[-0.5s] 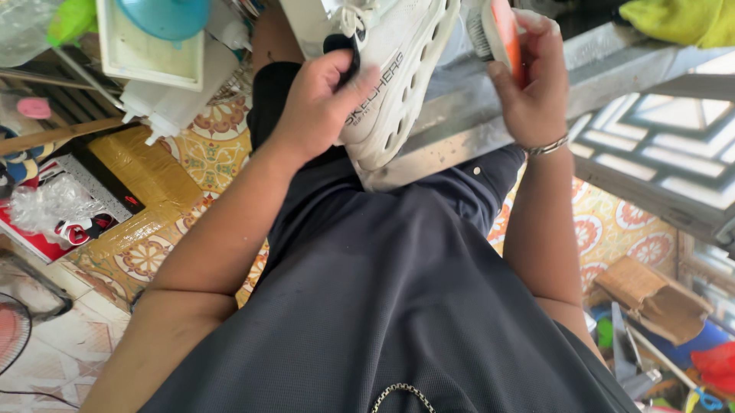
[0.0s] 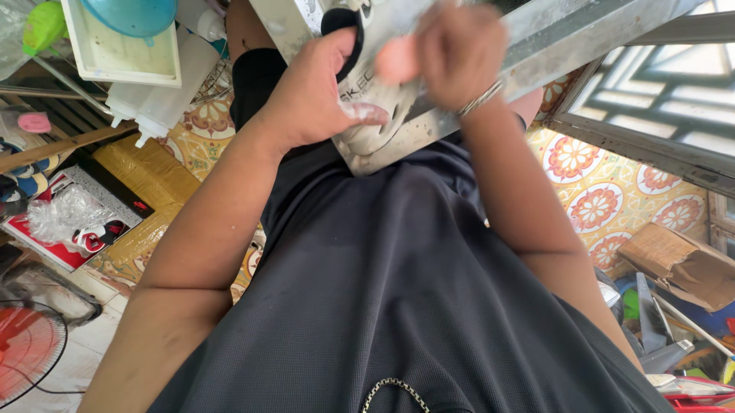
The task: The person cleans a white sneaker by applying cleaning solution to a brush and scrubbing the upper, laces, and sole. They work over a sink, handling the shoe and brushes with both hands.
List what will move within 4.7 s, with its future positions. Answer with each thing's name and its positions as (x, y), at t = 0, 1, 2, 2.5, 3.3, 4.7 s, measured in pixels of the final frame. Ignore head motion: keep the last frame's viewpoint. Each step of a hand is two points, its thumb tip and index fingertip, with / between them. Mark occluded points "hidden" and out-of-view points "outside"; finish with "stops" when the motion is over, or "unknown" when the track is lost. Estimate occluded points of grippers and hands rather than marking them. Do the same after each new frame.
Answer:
white Skechers sneaker: (377, 69) (394, 54) (425, 52) (413, 32) (400, 21) (410, 26)
orange and white scrub brush: (408, 55) (409, 121) (465, 65) (423, 110) (435, 88) (511, 70)
left hand: (389, 122)/(379, 61) (418, 144)/(406, 70) (415, 102)/(440, 50) (414, 103)/(436, 43) (401, 111)/(424, 47) (358, 36)/(389, 15)
right hand: (417, 32)/(427, 39) (444, 72)/(446, 76) (475, 52)/(474, 57) (464, 74)/(462, 75) (463, 63)/(462, 60) (565, 38)/(547, 50)

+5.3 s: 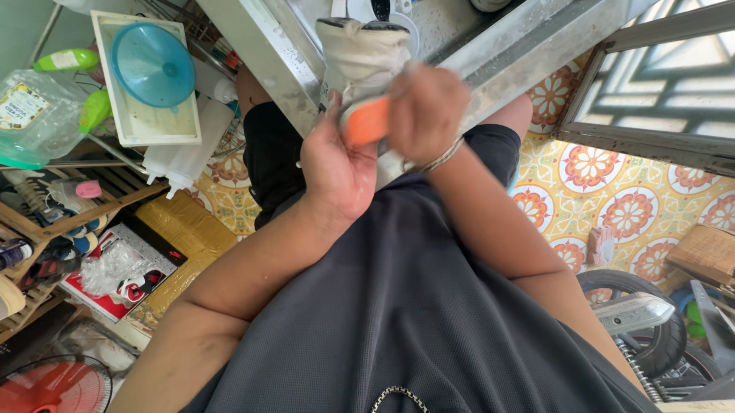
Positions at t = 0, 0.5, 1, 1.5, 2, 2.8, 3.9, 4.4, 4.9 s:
white Skechers sneaker: (362, 63) (348, 64) (345, 74) (354, 71) (325, 54) (310, 20) (370, 146) (377, 146) (380, 139)
orange and white scrub brush: (374, 119) (367, 122) (394, 99) (388, 115) (436, 10) (403, 30) (416, 95) (427, 80) (451, 66)
left hand: (329, 96)/(353, 76) (322, 103)/(343, 82) (322, 109)/(343, 84) (325, 110)/(349, 87) (273, 109)/(295, 59) (298, 15)/outside (406, 149)/(411, 74) (409, 152)/(410, 80) (401, 155)/(404, 70)
right hand: (405, 84)/(411, 68) (403, 85)/(402, 83) (405, 78)/(405, 73) (401, 91)/(404, 83) (440, 7)/(456, 11) (413, 33)/(415, 21) (443, 59)/(444, 58) (450, 53)/(449, 56) (452, 53)/(455, 56)

